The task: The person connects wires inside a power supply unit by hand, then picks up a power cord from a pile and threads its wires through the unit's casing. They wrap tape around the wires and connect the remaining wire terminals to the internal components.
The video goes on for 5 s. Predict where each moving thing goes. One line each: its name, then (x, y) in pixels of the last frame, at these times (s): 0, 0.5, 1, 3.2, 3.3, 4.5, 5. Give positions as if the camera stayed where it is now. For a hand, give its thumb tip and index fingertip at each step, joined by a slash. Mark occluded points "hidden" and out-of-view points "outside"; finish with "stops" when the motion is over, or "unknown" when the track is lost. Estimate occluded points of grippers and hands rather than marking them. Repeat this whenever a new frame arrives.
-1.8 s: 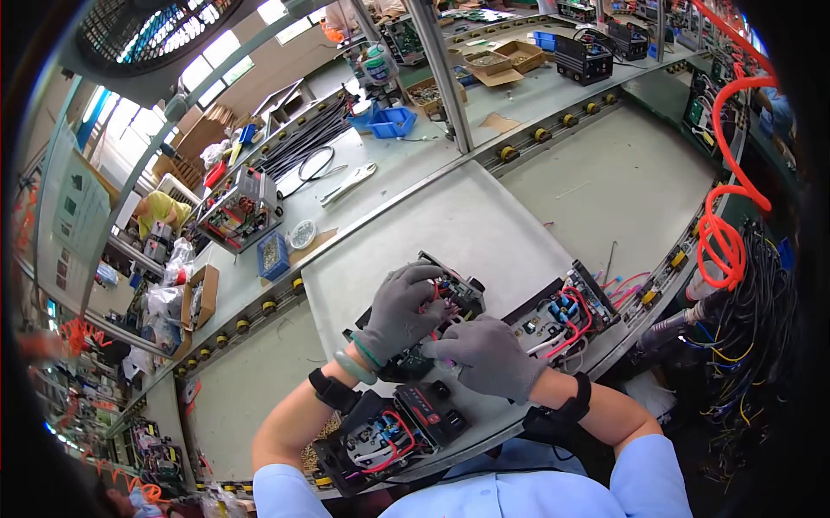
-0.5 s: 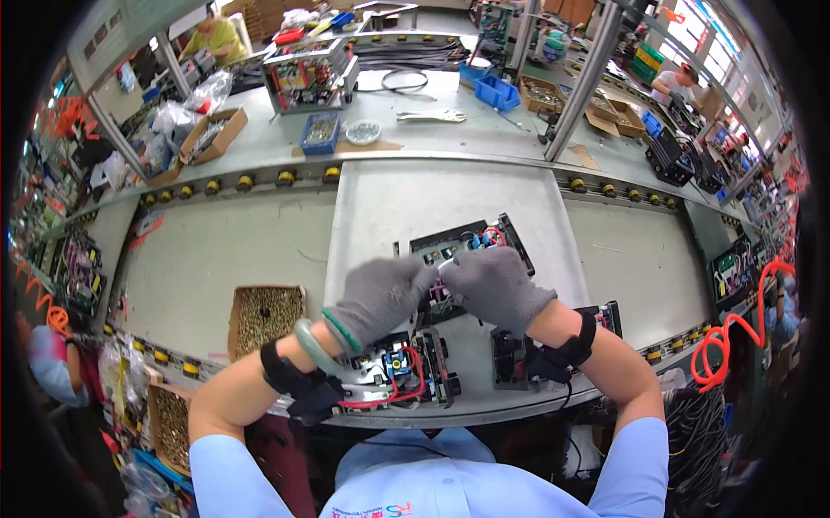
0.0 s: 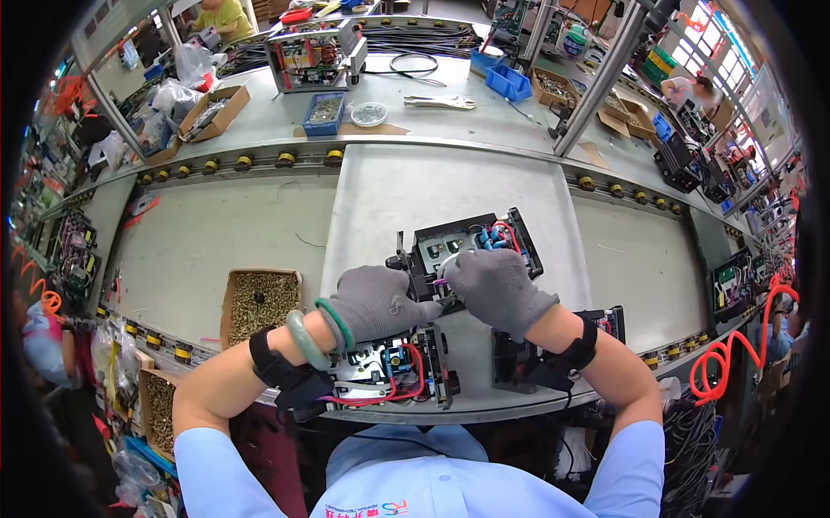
bundled black power cord: hidden hidden hidden (680, 504) (679, 496) (595, 373) (372, 225)
left hand: (439, 311)/(397, 313) (434, 302)/(402, 296) (477, 274)/(505, 244) (387, 339)/(401, 295) (404, 344)/(417, 303) (678, 426)/(681, 380) (200, 214)/(353, 116)
right hand: (463, 281)/(456, 275) (463, 282)/(454, 275) (562, 320)/(565, 300) (702, 489)/(704, 494) (695, 484)/(695, 493) (625, 490)/(680, 441) (695, 445)/(704, 447)

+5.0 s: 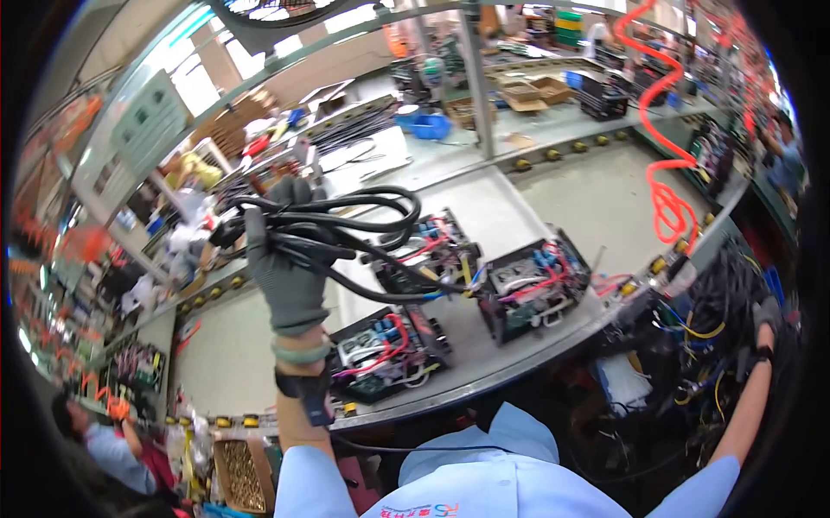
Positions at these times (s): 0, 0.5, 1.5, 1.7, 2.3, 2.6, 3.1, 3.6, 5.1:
open black power supply unit: (534, 287) (534, 287) (534, 287) (534, 287) (534, 287) (534, 287) (534, 287) (545, 278) (505, 299)
bundled black power cord: (324, 236) (256, 268) (274, 367) (278, 342) stops
bundled black power cord: hidden hidden (403, 263) (408, 272) (513, 266) (441, 329) (421, 322) (365, 261) (416, 302)
left hand: (243, 221)/(280, 181) (199, 262)/(226, 232) (266, 334)/(262, 325) (283, 352)/(290, 340) (388, 347)/(364, 293) (436, 324)/(429, 277) (427, 324)/(430, 308) (343, 252)/(341, 230) (427, 324)/(446, 321)
right hand: (757, 305)/(769, 300) (762, 303)/(772, 301) (425, 305)/(415, 254) (435, 301)/(421, 272) (482, 323)/(485, 290) (468, 369)/(449, 333) (604, 291)/(613, 262) (582, 280)/(580, 266) (557, 298)/(558, 271)

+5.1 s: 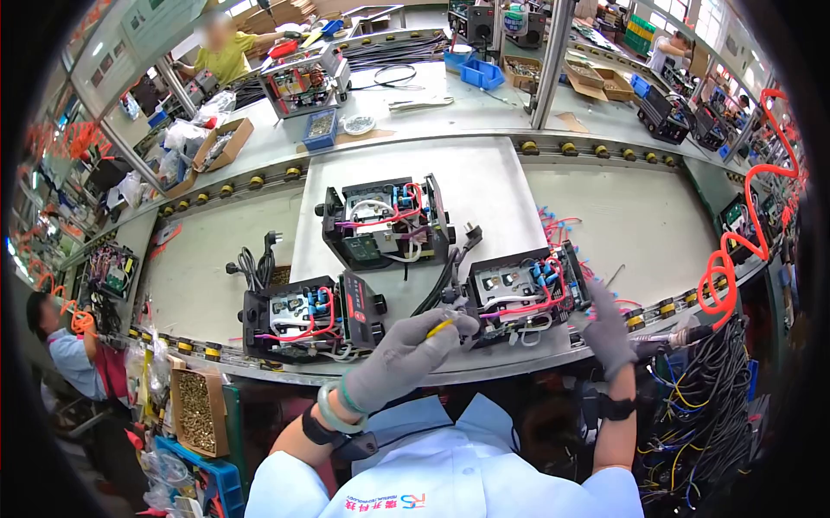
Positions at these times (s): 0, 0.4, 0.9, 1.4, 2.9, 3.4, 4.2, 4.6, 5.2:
bundled black power cord: (444, 291) (457, 290) (448, 291) (451, 285) (456, 284) (456, 286) (440, 290) (425, 298) (427, 294)
left hand: (452, 326)/(472, 324) (466, 332)/(481, 333) (421, 308)/(448, 339) (434, 325)/(458, 344) (453, 314)/(463, 324) (450, 314)/(469, 335) (431, 305)/(454, 326) (403, 330)/(425, 322) (429, 326)/(445, 323)
right hand: (578, 314)/(588, 285) (466, 297)/(462, 285) (438, 327)/(441, 309) (453, 326)/(439, 308) (450, 299)/(449, 299) (475, 270)/(460, 279) (448, 257)/(430, 266) (481, 283)/(464, 267) (436, 322)/(426, 282)

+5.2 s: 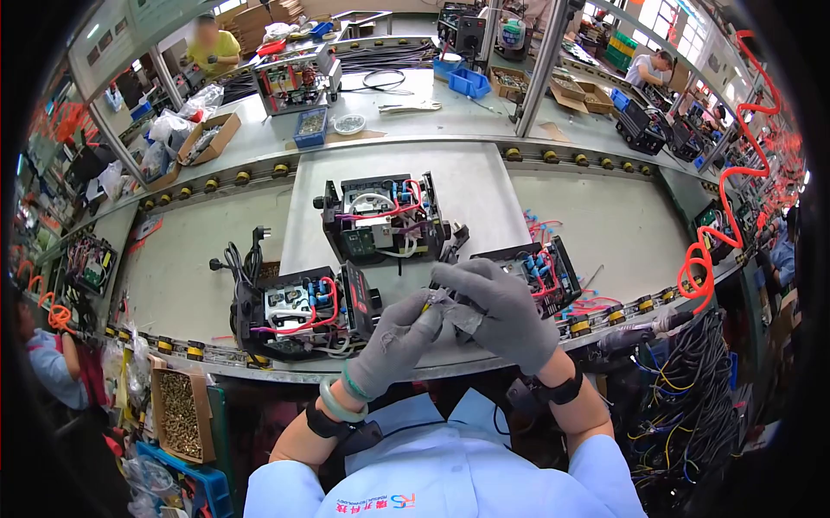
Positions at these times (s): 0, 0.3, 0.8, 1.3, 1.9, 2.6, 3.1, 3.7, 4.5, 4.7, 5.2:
left hand: (439, 310)/(453, 308) (437, 312)/(450, 313) (429, 317)/(435, 306) (433, 315)/(434, 305) (433, 320)/(431, 316) (445, 324)/(454, 348) (432, 322)/(429, 314) (429, 305)/(423, 305) (423, 298)/(425, 296) (430, 296)/(429, 292) (442, 284)/(447, 291)
right hand: (448, 306)/(440, 265) (445, 300)/(438, 283) (456, 317)/(428, 299) (443, 310)/(436, 288) (456, 314)/(442, 299) (461, 332)/(442, 317) (451, 316)/(441, 300) (457, 300)/(443, 275) (481, 299)/(471, 277) stops

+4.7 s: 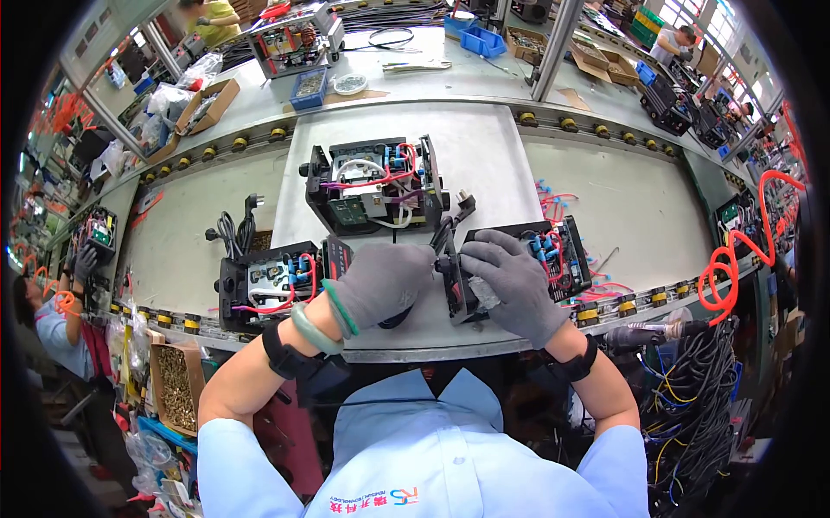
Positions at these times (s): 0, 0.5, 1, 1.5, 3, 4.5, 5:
bundled black power cord: (434, 246) (430, 249) (433, 245) (427, 259) (434, 263) (436, 278) (427, 261)
left hand: (418, 277)/(418, 272) (430, 265)/(437, 273) (431, 267)/(425, 269) (413, 283)/(416, 271) (420, 274)/(422, 269) (492, 223)/(489, 227) (507, 268)/(500, 263)
right hand: (475, 284)/(464, 259) (480, 280)/(469, 257) (463, 267)/(460, 255) (469, 256)/(472, 252) (527, 244)/(529, 250) (536, 215)/(522, 192) (461, 216)/(455, 205)

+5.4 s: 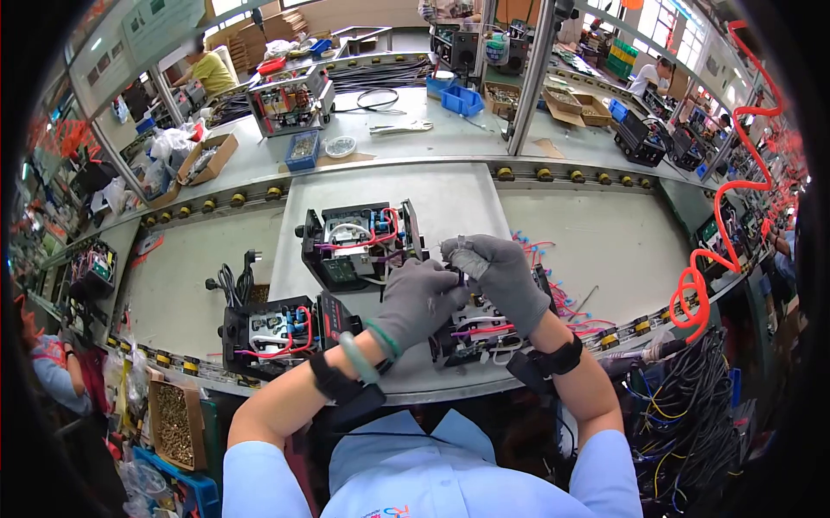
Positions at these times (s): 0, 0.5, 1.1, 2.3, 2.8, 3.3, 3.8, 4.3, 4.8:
open black power supply unit: (488, 321) (488, 321) (488, 321) (485, 315) (474, 317) (474, 316) (473, 313) (481, 313) (487, 316)
bundled black power cord: (434, 287) (452, 276) (443, 277) (435, 288) (443, 284) (454, 280) (456, 277) (447, 280) (440, 278)
left hand: (463, 294)/(458, 279) (466, 292)/(449, 293) (461, 291)/(454, 291) (452, 334)/(428, 356) (438, 337)/(437, 348) (428, 340)/(428, 354) (429, 337)/(422, 355) (436, 343)/(422, 345) (455, 316)/(443, 313)
right hand: (453, 259)/(446, 249) (462, 249)/(458, 243) (463, 246)/(450, 244) (477, 326)/(477, 322) (478, 320)/(482, 318) (480, 323)/(480, 319) (475, 324)/(477, 321) (485, 306)/(469, 298) (468, 307)/(470, 300)

